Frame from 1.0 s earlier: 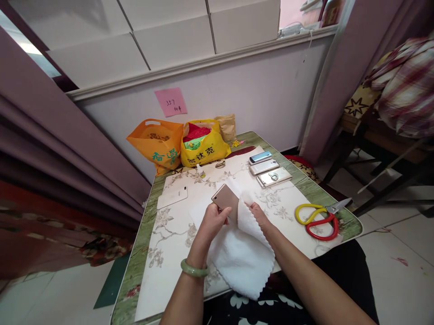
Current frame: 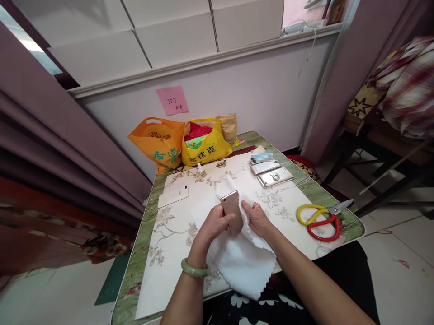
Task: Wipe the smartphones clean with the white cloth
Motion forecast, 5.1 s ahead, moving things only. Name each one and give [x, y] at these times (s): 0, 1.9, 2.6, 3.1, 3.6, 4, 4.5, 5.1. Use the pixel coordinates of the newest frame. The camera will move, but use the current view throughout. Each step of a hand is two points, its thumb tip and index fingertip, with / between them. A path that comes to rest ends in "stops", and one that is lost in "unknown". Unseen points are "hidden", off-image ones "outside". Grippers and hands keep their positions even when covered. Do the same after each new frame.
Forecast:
rose-gold smartphone: [232, 212] hidden [219, 217] [225, 219] [227, 221] [227, 222] [216, 215] [231, 219]
white cloth: [244, 251] [233, 251] [244, 245] [245, 244] [237, 251] [238, 250] [236, 246] [227, 233]
right hand: [243, 201]/[239, 204] [207, 223]/[208, 202] [263, 191]/[256, 191] [274, 196]/[260, 189] [215, 225]/[216, 205] [225, 203]/[229, 189] [233, 206]/[229, 195] [235, 211]/[235, 209]

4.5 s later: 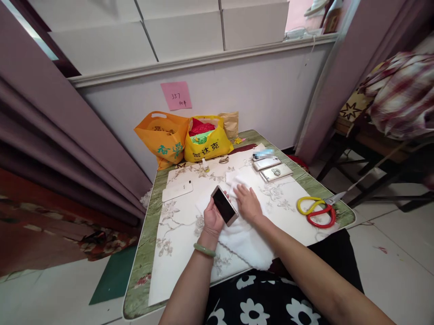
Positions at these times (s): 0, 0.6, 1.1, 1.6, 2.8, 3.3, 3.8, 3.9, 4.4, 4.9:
rose-gold smartphone: [224, 206] [241, 208] [291, 179] [286, 179] [282, 180] stops
white cloth: [243, 235] [236, 222] stops
white smartphone with black front: [177, 190] [177, 190] [177, 190] [177, 190] [177, 190] [177, 190] [180, 189] [180, 189] [201, 185] [215, 194]
left hand: [215, 197]/[222, 190] [230, 192]/[237, 191] [243, 195]/[239, 185] [239, 221]/[239, 202] [237, 223]/[239, 204] [209, 206]/[210, 198] [178, 198]/[182, 184] [179, 197]/[181, 186] [195, 184]/[199, 179] [205, 191]/[218, 186]
right hand: [238, 199]/[234, 189] [243, 201]/[242, 201] [292, 178]/[296, 184] [292, 181]/[297, 187] [275, 191]/[283, 189] [276, 200]/[282, 201] [278, 209]/[282, 213] [276, 209]/[281, 213] [259, 199]/[263, 204] [214, 166]/[216, 165]

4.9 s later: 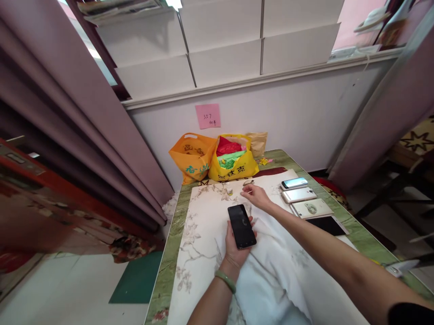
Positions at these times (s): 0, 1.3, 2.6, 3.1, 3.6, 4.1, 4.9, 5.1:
small spray bottle: hidden [276, 228] [259, 226] [259, 223] [264, 229] stops
left hand: [231, 220]/[245, 216] [235, 221]/[249, 218] [236, 219]/[248, 218] [236, 220]/[248, 218] [237, 218]/[254, 219] [236, 220]/[247, 218] stops
right hand: [242, 193]/[244, 191] [272, 217]/[262, 199] [258, 229]/[252, 212] [258, 227]/[253, 210] [262, 221]/[263, 203] [259, 235]/[255, 219] [260, 233]/[255, 217] [260, 233]/[255, 215]

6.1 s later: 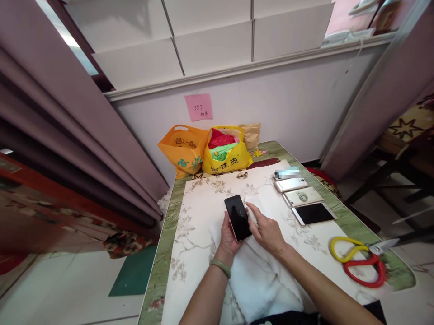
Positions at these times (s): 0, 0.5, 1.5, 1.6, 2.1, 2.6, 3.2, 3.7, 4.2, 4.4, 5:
white cloth: [259, 274] [259, 274] [259, 274] [259, 274] [259, 274] [259, 274] [259, 274] [270, 274] [282, 266] [282, 269] [261, 265]
white smartphone with black front: [239, 218] [239, 217] [239, 219] [239, 220] [239, 220] [239, 220] [228, 233] [227, 234] [225, 238] [218, 249] [207, 220]
small spray bottle: [252, 218] [254, 219] [240, 181] [236, 179] [231, 185] stops
left hand: [229, 211]/[241, 209] [229, 211]/[243, 209] [226, 213]/[239, 208] [226, 213]/[239, 207] [226, 213]/[239, 207] [227, 213]/[243, 209] [214, 229]/[230, 221] [213, 231]/[228, 222] [212, 232]/[225, 223] [209, 239]/[218, 236] [198, 211]/[210, 210]
right hand: [252, 219]/[248, 204] [252, 222]/[249, 208] [236, 186]/[238, 180] [233, 185]/[234, 179] [230, 190]/[231, 181] [257, 219]/[260, 212] [309, 231]/[310, 217] [294, 235]/[292, 238] [338, 251]/[338, 256] [345, 275]/[340, 265] [326, 304]/[315, 290]

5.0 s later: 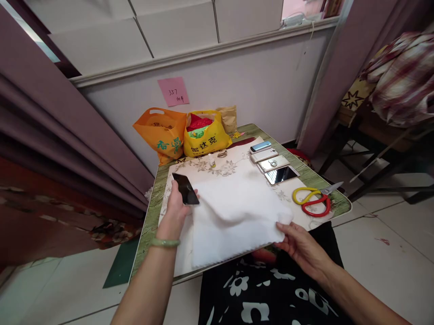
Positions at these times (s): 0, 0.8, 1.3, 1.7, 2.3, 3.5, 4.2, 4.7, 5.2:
white cloth: [234, 218] [223, 233] [239, 219] [231, 221] [231, 228] [231, 238] [232, 234] stops
white smartphone with black front: [185, 189] [213, 194] [224, 193] [221, 192] stops
left hand: [175, 181]/[188, 181] [200, 189]/[214, 184] [215, 187]/[227, 183] [217, 188]/[226, 185] [216, 190]/[222, 186] [213, 191]/[222, 187] [208, 190]/[223, 185] [210, 189]/[224, 184] [209, 188]/[225, 187]
right hand: [275, 225]/[271, 221] [251, 188]/[254, 182] [265, 174]/[270, 176] [229, 186]/[228, 186] [215, 215]/[211, 190] [220, 219]/[221, 193] [222, 209]/[224, 186] [215, 200]/[217, 181] [215, 213]/[211, 192]

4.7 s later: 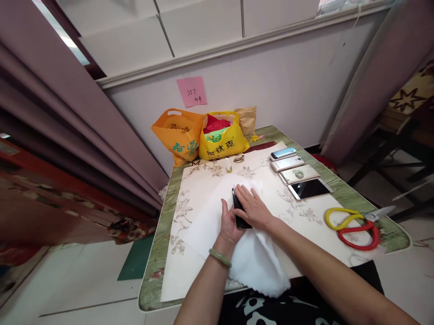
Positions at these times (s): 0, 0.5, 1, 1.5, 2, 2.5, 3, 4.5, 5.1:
white cloth: [250, 248] [250, 252] [251, 258] [250, 251] [246, 254] [247, 245] [243, 249] [250, 238] [255, 250]
white smartphone with black front: [241, 209] [239, 206] [241, 205] [235, 193] [235, 195] [237, 215] [236, 218] [240, 208] [240, 204]
right hand: [233, 212]/[235, 189] [232, 228]/[229, 202] [246, 233]/[237, 214] [226, 213]/[226, 193] [231, 208]/[236, 190] [229, 190]/[236, 178] [234, 192]/[234, 193] [237, 183]/[240, 185] [243, 198]/[246, 200]

